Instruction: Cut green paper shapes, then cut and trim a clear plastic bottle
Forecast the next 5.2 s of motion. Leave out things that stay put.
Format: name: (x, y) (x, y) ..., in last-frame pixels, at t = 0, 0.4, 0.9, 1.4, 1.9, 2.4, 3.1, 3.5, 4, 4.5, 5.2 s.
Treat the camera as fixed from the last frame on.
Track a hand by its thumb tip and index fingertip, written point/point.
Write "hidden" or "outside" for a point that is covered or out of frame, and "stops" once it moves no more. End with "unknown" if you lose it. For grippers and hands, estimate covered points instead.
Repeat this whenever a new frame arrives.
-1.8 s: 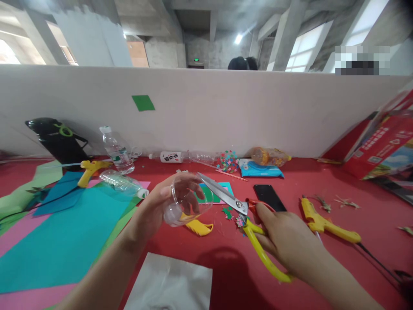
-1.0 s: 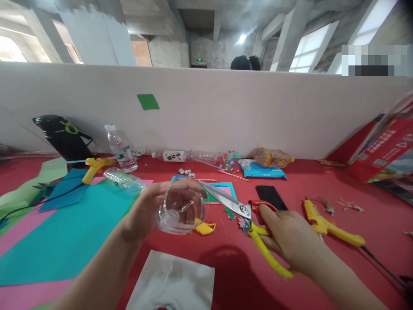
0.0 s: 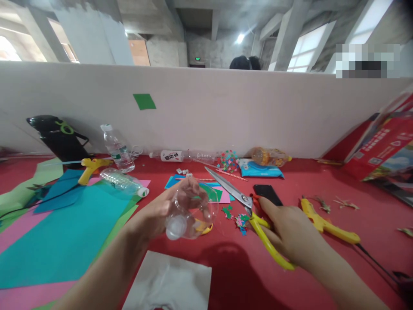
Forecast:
cut clear plastic bottle top with white cap: (188, 214) (186, 196) (190, 197) (187, 197) (187, 197) (188, 203) (189, 205) (189, 202) (188, 202) (190, 211) (184, 221)
scissors with red and yellow handles: (250, 208) (251, 208) (250, 210) (251, 209) (249, 210) (251, 210) (248, 212) (249, 210) (247, 212) (249, 213) (249, 218)
left hand: (169, 203)/(200, 192) (182, 203)/(197, 180) (193, 216)/(201, 187) (190, 216)/(199, 187) (189, 220)/(200, 188) (181, 218)/(200, 186) (190, 226)/(200, 183) (191, 226)/(201, 187) (188, 227)/(201, 184) (174, 238)/(201, 194) (158, 244)/(197, 216)
right hand: (255, 214)/(261, 220) (254, 215)/(260, 216) (257, 216)/(261, 218) (260, 217)/(263, 218) (255, 217)/(262, 219) (262, 219)/(263, 218) (256, 220)/(260, 219) (264, 221)/(262, 219) (251, 222)/(259, 220) (260, 222)/(261, 220) (260, 226)/(262, 225)

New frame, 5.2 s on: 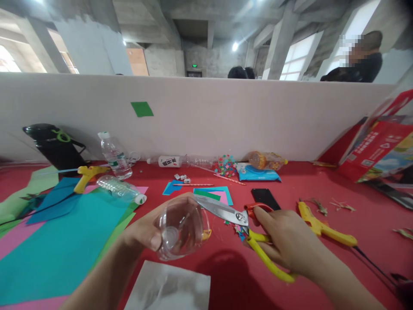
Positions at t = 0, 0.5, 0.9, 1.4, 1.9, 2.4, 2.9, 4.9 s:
cut clear plastic bottle top with white cap: (181, 230) (184, 235) (182, 208) (183, 204) (185, 207) (187, 208) (183, 213) (182, 219)
scissors with red and yellow handles: (247, 224) (246, 224) (251, 214) (248, 215) (246, 216) (245, 217) (243, 219) (240, 219)
left hand: (155, 255)/(195, 224) (158, 253)/(204, 226) (163, 197)/(197, 190) (171, 195)/(191, 191) (173, 203)/(196, 196) (171, 205)/(196, 196) (164, 203)/(196, 200) (164, 209)/(191, 221)
right hand: (258, 232)/(260, 230) (255, 228)/(260, 230) (251, 222)/(263, 223) (254, 224)/(260, 226) (251, 228)/(259, 225) (246, 228)/(259, 225) (249, 230)/(257, 226) (245, 229)/(256, 228)

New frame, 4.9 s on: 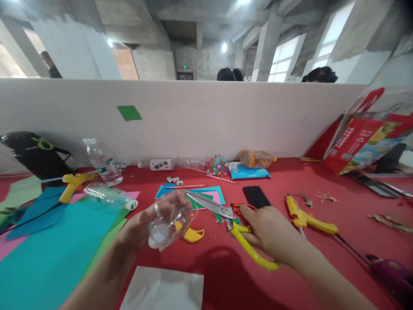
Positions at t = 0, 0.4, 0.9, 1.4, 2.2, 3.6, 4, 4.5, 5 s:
cut clear plastic bottle top with white cap: (170, 222) (172, 211) (172, 213) (174, 214) (169, 209) (191, 198) (192, 203) (205, 201) hidden
scissors with red and yellow handles: (231, 218) (233, 213) (235, 214) (233, 215) (234, 207) (235, 196) (215, 194) stops
left hand: (151, 214)/(180, 224) (161, 199)/(185, 197) (161, 199)/(184, 198) (161, 200)/(186, 196) (152, 195)/(184, 193) (190, 191)/(193, 188) (190, 193)/(193, 190) (208, 213)/(200, 190) (199, 240)/(201, 230)
right hand: (236, 227)/(246, 225) (238, 223)/(245, 220) (243, 224)/(248, 219) (237, 226)/(245, 219) (237, 217)/(245, 218) (249, 207)/(243, 197) (222, 196)/(220, 191) (200, 214)/(208, 185) unknown

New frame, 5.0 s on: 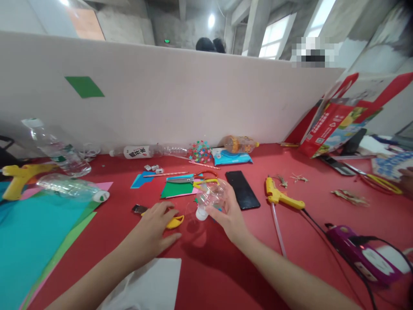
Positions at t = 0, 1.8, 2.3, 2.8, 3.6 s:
yellow utility knife: (164, 219) (152, 215) stops
left hand: (177, 227)/(180, 217) (186, 225)/(194, 229) unknown

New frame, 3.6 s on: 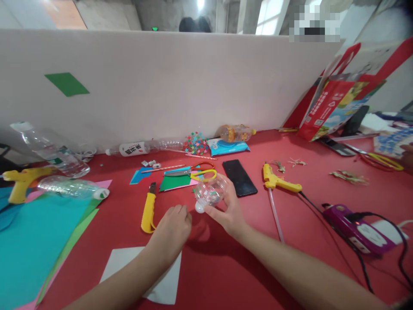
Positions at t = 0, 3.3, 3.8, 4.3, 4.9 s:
yellow utility knife: (149, 209) (149, 209) (149, 207) (143, 194) (147, 184)
right hand: (204, 206)/(216, 176) (202, 211)/(214, 178) (202, 211)/(212, 181) (200, 214)/(210, 180) (198, 216)/(210, 180)

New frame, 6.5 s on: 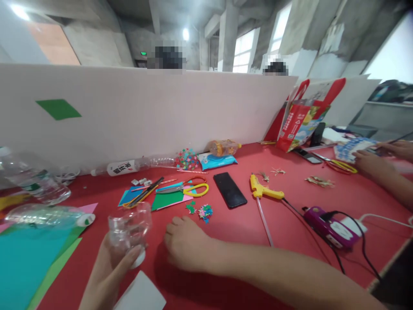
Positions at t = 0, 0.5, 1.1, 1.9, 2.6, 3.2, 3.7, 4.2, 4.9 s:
cut clear plastic bottle top with white cap: (130, 232) (147, 226) (165, 219) (163, 210) (169, 218) (170, 218) (169, 219) (180, 234) (162, 221)
scissors with red and yellow handles: (183, 189) (182, 186) (193, 182) (202, 205) (198, 210) (196, 213) (198, 211) (204, 207) (200, 217)
right hand: (158, 262)/(164, 259) (188, 189)/(189, 183) (184, 189)/(189, 203) (198, 240)/(199, 233) (201, 249)/(196, 237) (196, 245)/(198, 250) (192, 236)/(205, 251) (194, 228)/(204, 225) (192, 233)/(204, 235)

